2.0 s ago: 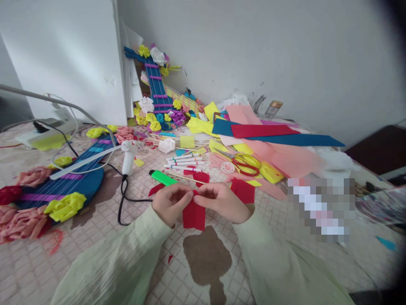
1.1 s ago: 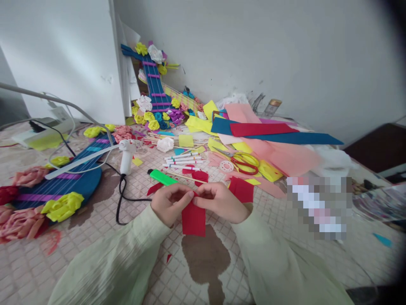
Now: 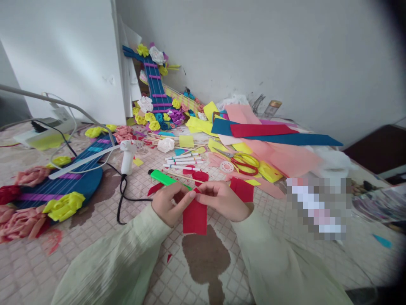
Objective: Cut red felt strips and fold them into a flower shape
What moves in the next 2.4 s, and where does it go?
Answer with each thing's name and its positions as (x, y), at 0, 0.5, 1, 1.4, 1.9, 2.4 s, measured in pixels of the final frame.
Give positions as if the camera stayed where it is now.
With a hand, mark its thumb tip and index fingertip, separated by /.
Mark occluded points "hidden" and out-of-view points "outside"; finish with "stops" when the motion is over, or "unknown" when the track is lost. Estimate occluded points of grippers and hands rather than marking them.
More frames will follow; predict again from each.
right hand: (195, 197)/(196, 199) (198, 189)/(197, 191) stops

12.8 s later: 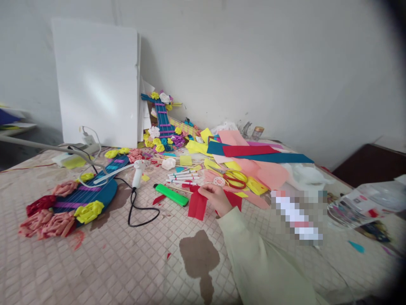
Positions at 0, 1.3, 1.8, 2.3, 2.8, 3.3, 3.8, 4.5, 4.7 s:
red felt piece: (198, 204) (198, 203) (202, 188) (202, 204) (193, 204) (190, 203) (190, 207) stops
right hand: (200, 190)/(199, 192) (201, 188)/(200, 190) (213, 179)/(212, 179) (199, 195)/(197, 192) (196, 195)/(196, 194) (199, 189)/(198, 191) (198, 194)/(196, 193) (197, 196)/(190, 194) (198, 194)/(192, 192)

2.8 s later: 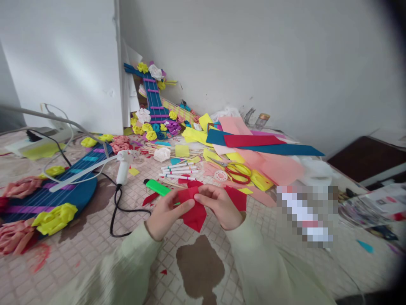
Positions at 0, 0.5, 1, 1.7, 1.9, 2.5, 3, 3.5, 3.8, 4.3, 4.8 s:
red felt piece: (193, 208) (189, 207) (189, 212) (189, 214) (186, 212) (187, 209) (185, 210) stops
left hand: (194, 201)/(193, 194) (192, 200)/(194, 198) (193, 203)/(195, 207) (192, 200)/(194, 204) (190, 200)/(192, 202) (190, 201)/(188, 210) stops
right hand: (196, 197)/(196, 195) (200, 190)/(198, 191) (199, 195)/(197, 195) (199, 199)/(189, 196) (199, 197)/(192, 194) (195, 197)/(194, 198) (194, 199)/(193, 200) (194, 199)/(193, 200) (194, 199)/(194, 200) (194, 198)/(193, 199) (192, 200)/(191, 202)

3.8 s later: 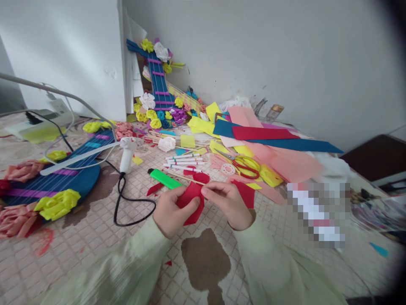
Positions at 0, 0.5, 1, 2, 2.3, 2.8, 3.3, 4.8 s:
red felt piece: (192, 204) (192, 205) (192, 206) (191, 203) (191, 204) (194, 205) (199, 204) (200, 210)
left hand: (199, 198)/(196, 202) (199, 197)/(196, 203) (197, 196)/(194, 202) (194, 192)/(192, 194) (197, 194)/(195, 196) (196, 193)/(194, 191) (193, 196)/(196, 192) (198, 198)/(197, 194)

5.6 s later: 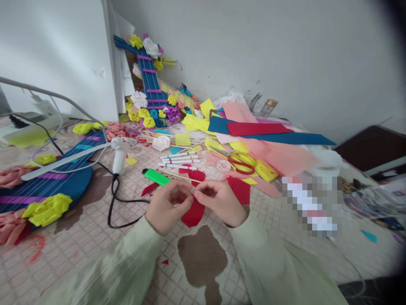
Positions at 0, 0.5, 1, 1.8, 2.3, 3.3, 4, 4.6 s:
left hand: (193, 198)/(192, 190) (191, 195)/(190, 188) (194, 195)/(194, 199) (192, 192)/(191, 192) (194, 195)/(193, 196) (195, 198)/(195, 200) (193, 195)/(196, 195) (190, 192)/(191, 195)
right hand: (196, 194)/(194, 196) (198, 190)/(197, 192) (202, 182)/(197, 189) (196, 191)/(195, 195) (196, 191)/(193, 188) (196, 192)/(194, 193) (198, 188)/(197, 189) (203, 181)/(198, 183)

